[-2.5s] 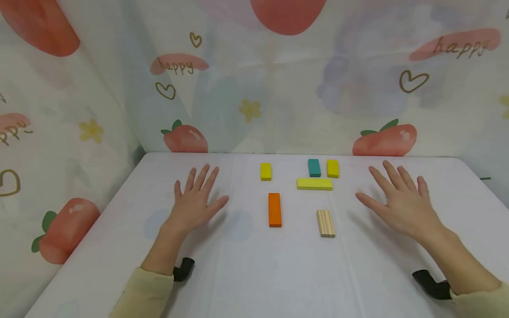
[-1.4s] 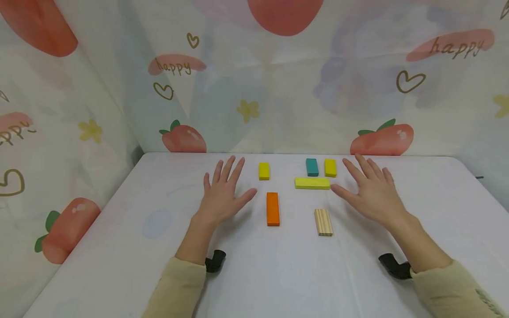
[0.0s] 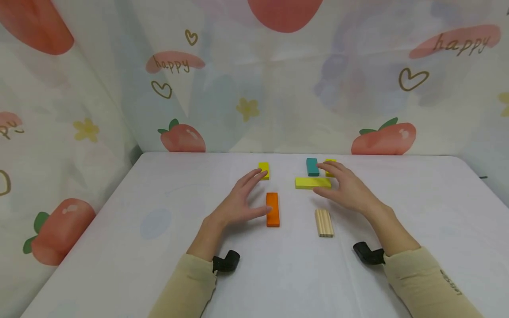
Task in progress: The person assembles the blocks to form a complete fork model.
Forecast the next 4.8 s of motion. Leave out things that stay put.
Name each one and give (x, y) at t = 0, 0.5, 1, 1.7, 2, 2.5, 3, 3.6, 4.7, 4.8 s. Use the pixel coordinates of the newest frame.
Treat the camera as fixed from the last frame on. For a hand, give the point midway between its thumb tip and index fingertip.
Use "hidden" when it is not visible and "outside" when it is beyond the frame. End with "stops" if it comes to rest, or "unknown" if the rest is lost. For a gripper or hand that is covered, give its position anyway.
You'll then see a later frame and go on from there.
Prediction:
long orange block: (273, 209) (273, 209) (273, 209) (273, 210) (273, 210) (273, 210) (275, 209) (284, 208) (291, 209) (293, 209)
long yellow block: (313, 183) (313, 183) (313, 183) (313, 183) (313, 183) (312, 183) (310, 181) (306, 179) (296, 181) (296, 182)
left hand: (277, 189) (280, 199) (282, 207) (281, 211) (281, 212) (282, 212) (284, 211) (292, 210) (300, 211) (300, 211)
right hand: (324, 179) (324, 183) (326, 185) (326, 184) (326, 183) (327, 183) (325, 181) (321, 179) (312, 180) (312, 181)

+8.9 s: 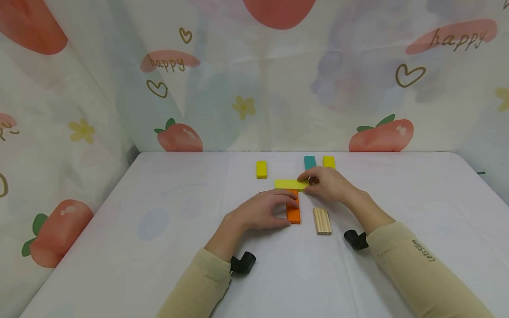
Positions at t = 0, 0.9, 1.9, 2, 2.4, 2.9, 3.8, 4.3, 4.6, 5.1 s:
left hand: (302, 214) (302, 214) (304, 215) (304, 215) (304, 215) (303, 214) (303, 214) (303, 216) (304, 209) (302, 198)

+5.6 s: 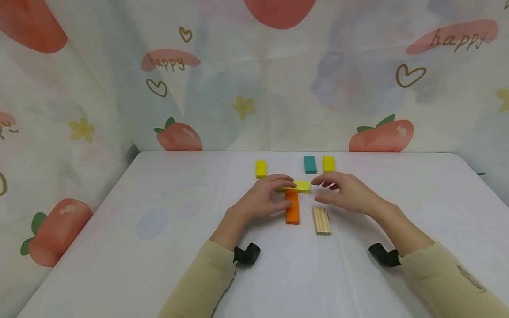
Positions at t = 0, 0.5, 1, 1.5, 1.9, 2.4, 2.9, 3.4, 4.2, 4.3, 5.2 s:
ridged natural wood block: (321, 222) (321, 222) (321, 222) (321, 222) (322, 222) (321, 221) (322, 221) (321, 220) (312, 223) (310, 224) (300, 235)
right hand: (322, 192) (325, 198) (328, 209) (328, 219) (329, 222) (328, 223) (328, 223) (327, 222) (319, 225) (317, 226) (307, 238)

